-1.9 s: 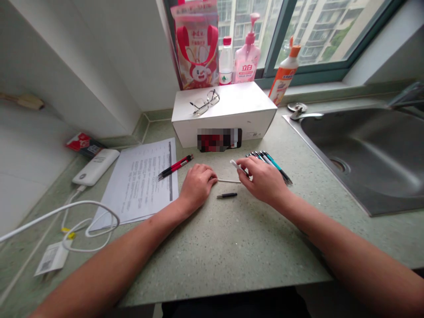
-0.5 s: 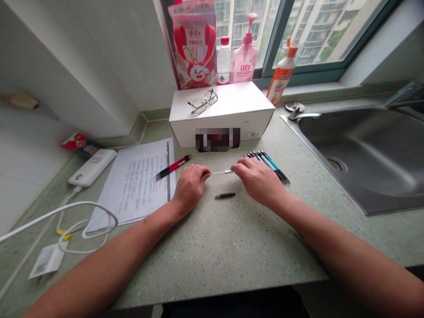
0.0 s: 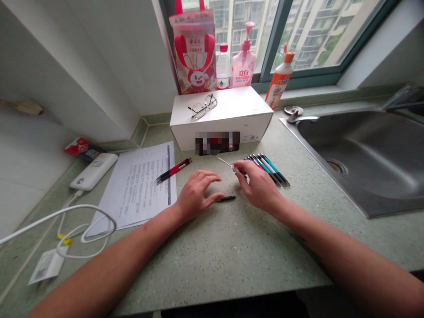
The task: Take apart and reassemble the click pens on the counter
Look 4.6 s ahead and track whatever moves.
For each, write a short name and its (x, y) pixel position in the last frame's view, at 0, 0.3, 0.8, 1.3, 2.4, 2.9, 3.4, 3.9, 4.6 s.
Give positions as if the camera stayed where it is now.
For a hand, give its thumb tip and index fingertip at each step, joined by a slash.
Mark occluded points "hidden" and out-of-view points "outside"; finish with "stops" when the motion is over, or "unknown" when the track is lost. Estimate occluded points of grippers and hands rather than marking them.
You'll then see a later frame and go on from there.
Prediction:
white click pen: (238, 170) (236, 166) (231, 172) (226, 177) (224, 179) (223, 179) (222, 180) (223, 183) (225, 183)
black pen grip section: (227, 199) (221, 187) (205, 169) (214, 176) (216, 179) (216, 179) (212, 179) (213, 181) (213, 184)
left hand: (225, 194)/(222, 180) (219, 187)/(220, 186) (202, 171)/(202, 168) (212, 178)/(214, 177) (212, 179)/(210, 175) (212, 180)/(211, 175) (212, 180)/(213, 174) (215, 183)/(215, 181) (216, 186)/(215, 185)
right hand: (238, 173)/(230, 166) (241, 172)/(229, 163) (246, 175)/(228, 167) (235, 179)/(221, 175) (231, 180)/(223, 178) (231, 180)/(223, 179) (232, 182)/(222, 181) (230, 184)/(222, 185) (228, 177)/(227, 172)

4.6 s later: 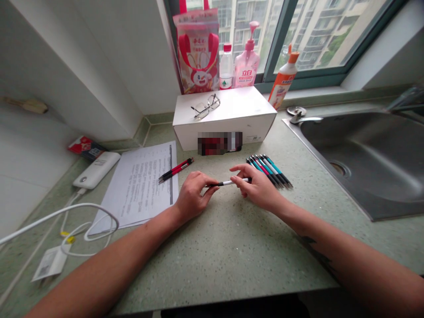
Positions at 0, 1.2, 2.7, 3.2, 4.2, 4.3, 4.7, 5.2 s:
white click pen: (227, 183) (227, 179) (255, 161) (274, 163) hidden hidden hidden (281, 168)
black pen grip section: (216, 185) (213, 184) (248, 175) hidden hidden hidden hidden hidden
red click pen: (177, 170) (177, 170) (177, 170) (177, 170) (195, 169) (194, 170) (194, 169) (225, 186)
red click pen: (176, 168) (176, 168) (176, 168) (176, 168) (195, 166) (194, 166) (194, 165) (209, 170)
left hand: (219, 186)/(218, 185) (217, 185)/(217, 183) (217, 184)/(218, 178) (215, 182)/(216, 178) (188, 171)/(194, 172) (188, 170)/(193, 174) (186, 168)/(191, 172) (222, 189)/(226, 184)
right hand: (230, 177)/(230, 172) (232, 177)/(231, 164) (246, 161)/(244, 165) (272, 163)/(276, 163) (256, 168)/(262, 159) (256, 168)/(260, 159) (250, 168)/(249, 160) (225, 188)/(224, 184)

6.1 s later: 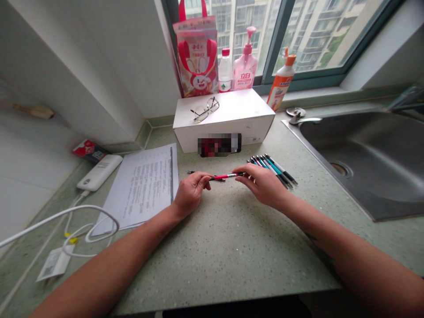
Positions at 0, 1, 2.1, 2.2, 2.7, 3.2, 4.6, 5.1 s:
red click pen: (222, 177) (230, 180) (227, 184) (229, 184) (236, 181) (243, 168) (233, 185) (233, 185)
black pen grip section: hidden (218, 180) (219, 184) (220, 184) (218, 182) (210, 174) stops
pen ink refill: hidden hidden hidden hidden (227, 182) (226, 171) (226, 174) (231, 169)
left hand: (210, 177)/(214, 178) (219, 186)/(220, 178) (217, 183)/(216, 185) (216, 183)/(217, 184) (215, 181)/(214, 186) (207, 177)/(209, 175) stops
right hand: (236, 177)/(232, 174) (235, 180)/(235, 180) (231, 183)/(230, 187) (231, 184)/(230, 184) (236, 181)/(235, 182) (244, 169)/(241, 168) (234, 178)/(231, 175) (244, 170)/(240, 172)

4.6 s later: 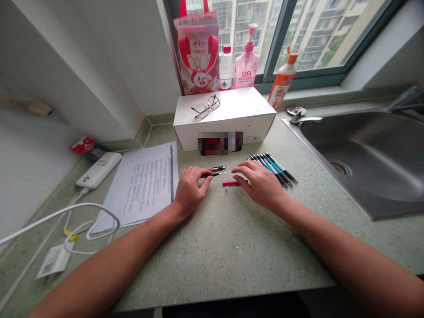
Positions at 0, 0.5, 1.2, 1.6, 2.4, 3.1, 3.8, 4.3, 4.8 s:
black pen grip section: (211, 175) (210, 173) (210, 180) (214, 179) (228, 187) (225, 183) (226, 183) (223, 184) (226, 197)
pen ink refill: (226, 172) (232, 167) (227, 179) (233, 180) (229, 196) stops
left hand: (210, 177)/(211, 175) (209, 177)/(210, 173) (215, 181)/(217, 181) (217, 185)/(218, 185) (219, 192)/(227, 193) (218, 184)/(218, 182) (218, 184)/(217, 183) (219, 185)/(218, 184) (213, 184)/(216, 185)
right hand: (234, 176)/(231, 174) (244, 168)/(241, 171) (238, 177)/(233, 179) (247, 179)/(246, 182) (229, 189)/(226, 184) (228, 187)/(227, 185) (225, 187)/(225, 182) (227, 184)/(226, 186) (228, 199)/(227, 197)

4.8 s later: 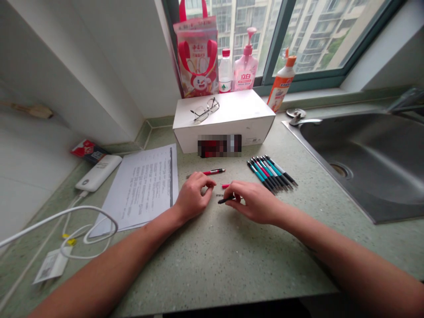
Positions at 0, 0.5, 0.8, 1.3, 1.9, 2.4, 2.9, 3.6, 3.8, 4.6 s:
black pen grip section: (226, 200) (227, 202) (229, 188) (223, 187) (227, 189) (225, 187) (227, 189) (228, 195) (235, 212) (232, 210)
left hand: (212, 186)/(215, 187) (213, 186)/(214, 185) (215, 185)/(216, 184) (219, 191)/(219, 189) (220, 191)/(221, 189) (219, 191)/(221, 189) (219, 190)/(221, 188) (223, 196)/(225, 194) (228, 210)/(229, 209) (222, 194)/(220, 196)
right hand: (228, 201)/(227, 200) (228, 205)/(224, 203) (229, 190)/(227, 188) (226, 190)/(225, 189) (225, 194)/(224, 186) (226, 191)/(227, 190) (225, 193)/(225, 186) (228, 188)/(229, 190) (233, 192)/(235, 194) (239, 193)/(240, 197)

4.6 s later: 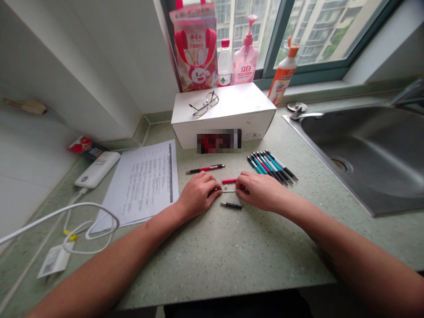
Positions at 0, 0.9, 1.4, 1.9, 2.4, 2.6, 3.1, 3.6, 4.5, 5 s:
red click pen: (231, 181) (233, 180) (231, 178) (229, 180) (234, 170) (236, 166) (243, 159) (238, 165) hidden hidden
black pen grip section: (232, 205) (232, 205) (232, 205) (232, 205) (232, 205) (232, 205) (232, 205) (232, 205) (231, 199) (213, 167)
pen ink refill: (229, 192) (229, 191) (229, 191) (229, 191) (229, 191) (234, 191) (221, 165) (223, 167) hidden hidden
left hand: (221, 189)/(220, 192) (225, 186)/(228, 180) (216, 179)/(218, 178) (221, 182)/(223, 180) (226, 188)/(223, 180) (224, 190)/(221, 190) (207, 172)/(211, 170) (207, 173)/(212, 171) (228, 198)/(228, 196) (207, 172)/(207, 168)
right hand: (239, 188)/(240, 192) (232, 179)/(231, 176) (230, 179)/(231, 178) (228, 181)/(229, 180) (234, 175)/(229, 168) (236, 172)/(232, 167) (247, 161)/(239, 160) (242, 166)/(236, 166) (243, 171)/(229, 162) (246, 174)/(228, 166)

